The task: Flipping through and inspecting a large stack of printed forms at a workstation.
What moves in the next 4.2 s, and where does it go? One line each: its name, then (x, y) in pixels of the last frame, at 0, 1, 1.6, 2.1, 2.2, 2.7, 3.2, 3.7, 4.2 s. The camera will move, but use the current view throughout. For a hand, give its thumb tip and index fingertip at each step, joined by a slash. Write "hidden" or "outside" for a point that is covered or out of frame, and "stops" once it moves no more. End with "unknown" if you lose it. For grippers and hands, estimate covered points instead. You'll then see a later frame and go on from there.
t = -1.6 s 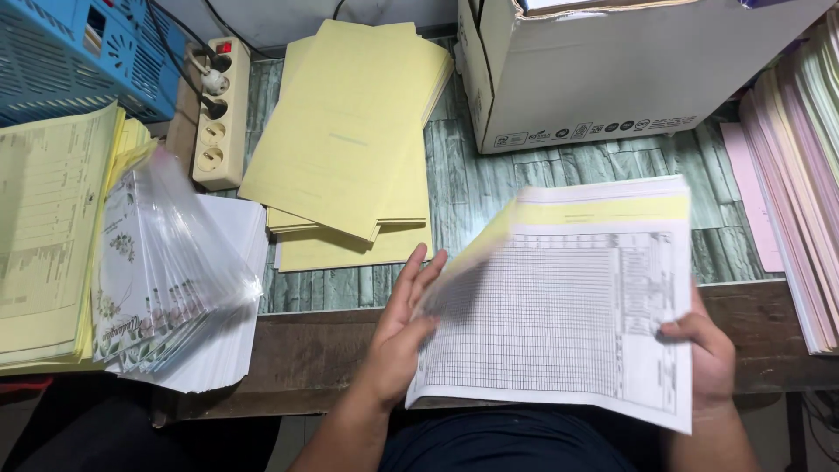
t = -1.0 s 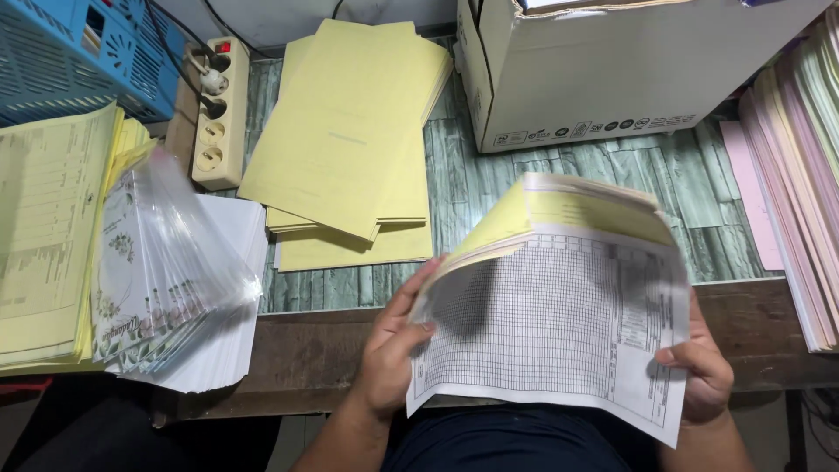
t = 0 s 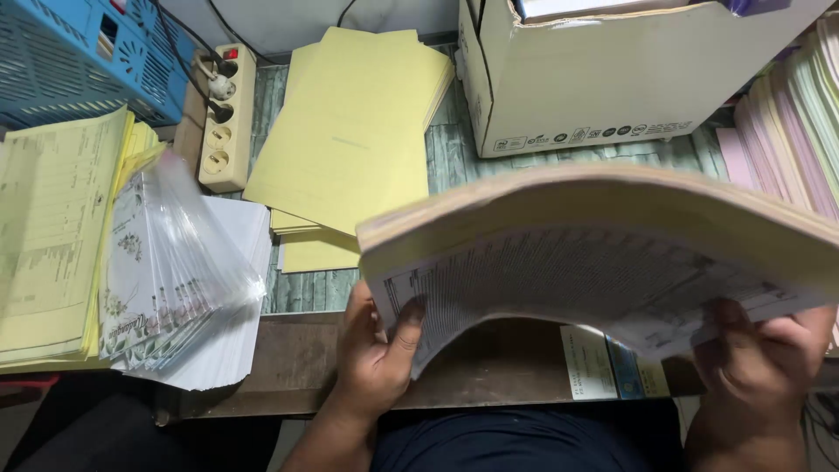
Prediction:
stack of white printed grid forms with colored copies: (577, 256) (570, 255) (556, 250) (534, 206) (508, 208) (518, 216) (590, 224) (614, 198) (602, 222)
left hand: (414, 308)/(405, 292) (422, 294)/(396, 267) (424, 297)/(413, 291) (345, 313)/(376, 315) (453, 311)/(449, 280) (424, 308)/(399, 342) (447, 282)/(445, 255) (453, 300)/(453, 264) (420, 302)/(414, 276)
right hand: (718, 300)/(782, 256) (662, 289)/(691, 289) (632, 294)/(648, 270) (617, 290)/(616, 269) (581, 298)/(577, 287) (597, 313)/(606, 288) (603, 283)/(649, 256) (658, 250)/(723, 218) (715, 282)/(747, 220)

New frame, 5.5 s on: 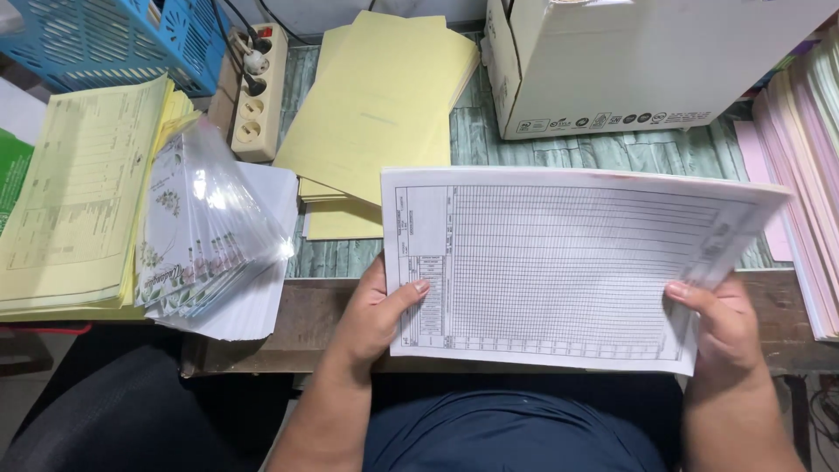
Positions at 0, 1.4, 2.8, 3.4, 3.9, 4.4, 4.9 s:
stack of white printed grid forms with colored copies: (557, 269) (536, 304) (526, 297) (524, 294) (542, 290) (539, 297) (538, 297)
left hand: (423, 284)/(426, 250) (443, 308)/(448, 250) (439, 293)/(410, 227) (451, 298)/(430, 226) (435, 276)/(440, 238) (448, 302)/(462, 245) (448, 307)/(445, 242)
right hand: (673, 291)/(678, 279) (634, 343)/(616, 254) (614, 366)/(606, 269) (604, 367)/(585, 286) (669, 313)/(637, 241) (639, 345)/(627, 266) (630, 304)/(620, 234)

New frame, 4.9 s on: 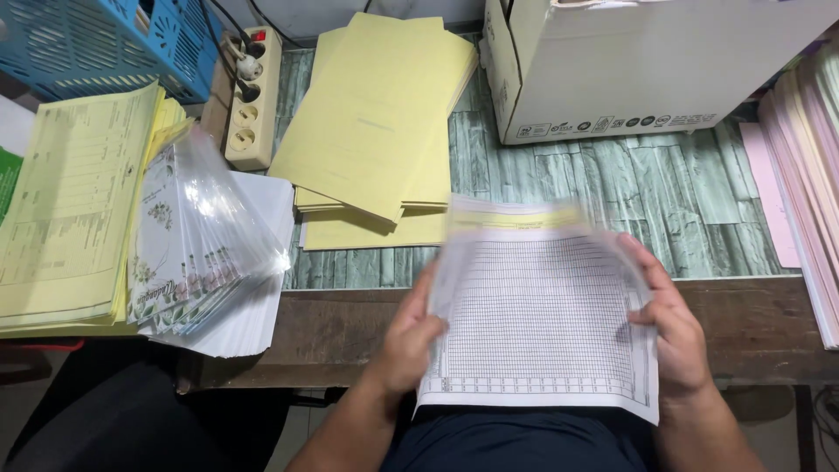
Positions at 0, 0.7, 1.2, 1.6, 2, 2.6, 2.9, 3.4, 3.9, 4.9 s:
stack of white printed grid forms with colored copies: (540, 308) (545, 315) (542, 296) (574, 262) (591, 257) (559, 251) (504, 205) (545, 193) (598, 217) (603, 216)
left hand: (448, 320)/(444, 253) (458, 344)/(475, 266) (426, 286)/(434, 252) (427, 284)/(408, 248) (429, 269)/(415, 245) (359, 266)/(379, 218) (444, 263)/(406, 229) (461, 268)/(452, 256) (481, 258)/(456, 217) (414, 270)/(401, 244)
right hand: (634, 314)/(624, 242) (632, 325)/(639, 234) (646, 301)/(641, 255) (700, 279)/(743, 264) (693, 270)/(751, 244) (687, 258)/(693, 239) (609, 301)/(636, 254) (609, 295)/(633, 267) (627, 274)/(655, 229) (706, 278)/(741, 249)

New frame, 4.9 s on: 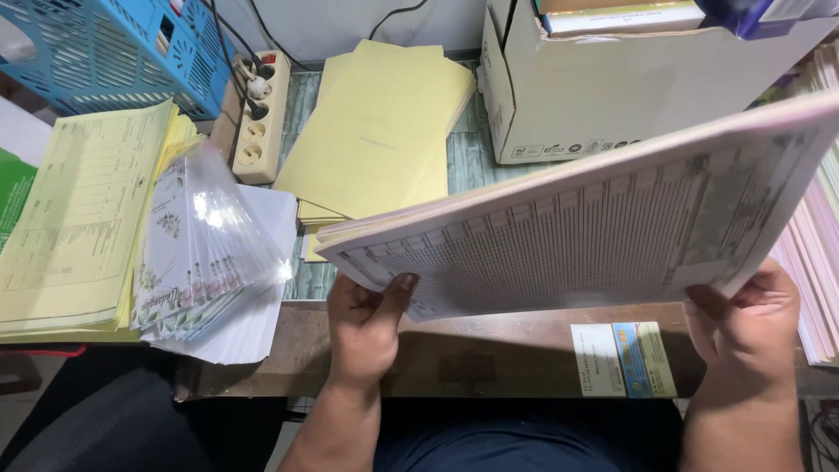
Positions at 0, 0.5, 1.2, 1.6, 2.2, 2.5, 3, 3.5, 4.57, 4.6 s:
stack of white printed grid forms with colored copies: (590, 229) (578, 251) (564, 254) (546, 305) (543, 327) (544, 330) (533, 321) (535, 322) (535, 330) (529, 332)
left hand: (411, 278)/(399, 252) (420, 291)/(412, 274) (424, 277)/(410, 247) (420, 308)/(420, 268) (445, 353)/(471, 275) (445, 340)/(444, 251) (436, 337)/(432, 249) (440, 332)/(448, 259) (435, 330)/(445, 267) (434, 326)/(440, 261)
right hand: (690, 291)/(721, 263) (659, 286)/(684, 270) (641, 285)/(659, 258) (660, 322)/(668, 295) (647, 345)/(643, 284) (645, 366)/(632, 277) (632, 358)/(618, 290) (634, 358)/(604, 278) (626, 339)/(620, 273) (627, 345)/(621, 276)

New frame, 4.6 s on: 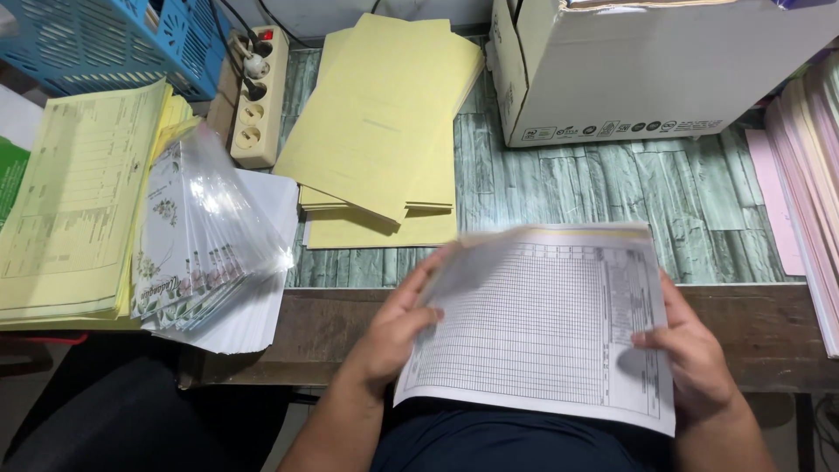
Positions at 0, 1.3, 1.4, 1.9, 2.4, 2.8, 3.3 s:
stack of white printed grid forms with colored copies: (537, 325) (601, 250) (602, 245) (613, 231) (606, 270) (571, 272) (569, 254)
left hand: (440, 319)/(446, 252) (438, 270)/(423, 246) (440, 259)/(430, 231) (449, 258)/(457, 227) (440, 269)/(445, 243) (451, 271)/(455, 259) (477, 304)/(471, 273)
right hand: (638, 338)/(633, 267) (723, 284)/(791, 270) (701, 271)/(739, 269) (704, 264)/(740, 242) (831, 304)/(819, 212) (679, 293)/(675, 232) (610, 285)/(628, 249)

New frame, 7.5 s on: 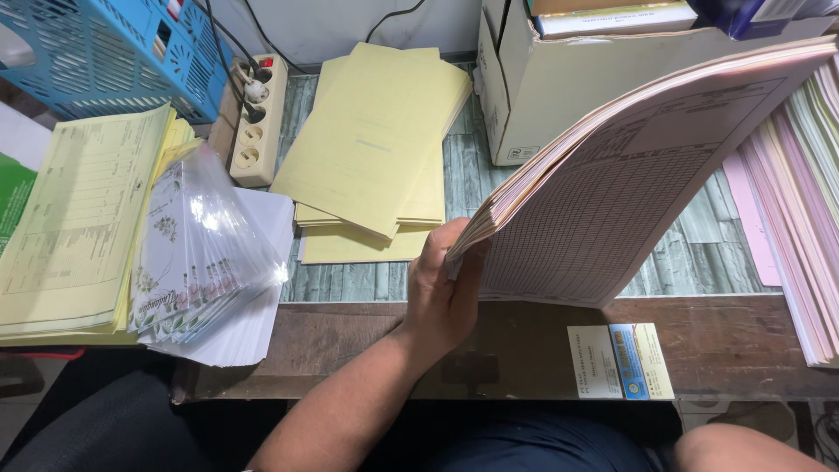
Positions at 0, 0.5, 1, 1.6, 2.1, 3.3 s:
stack of white printed grid forms with colored copies: (610, 190) (613, 190) (621, 193) (599, 185) (639, 184) (613, 268)
left hand: (479, 245)/(482, 226) (478, 245)/(483, 228) (482, 258)/(479, 231) (484, 256)/(482, 229) (473, 297)/(472, 261) (452, 279)/(446, 252)

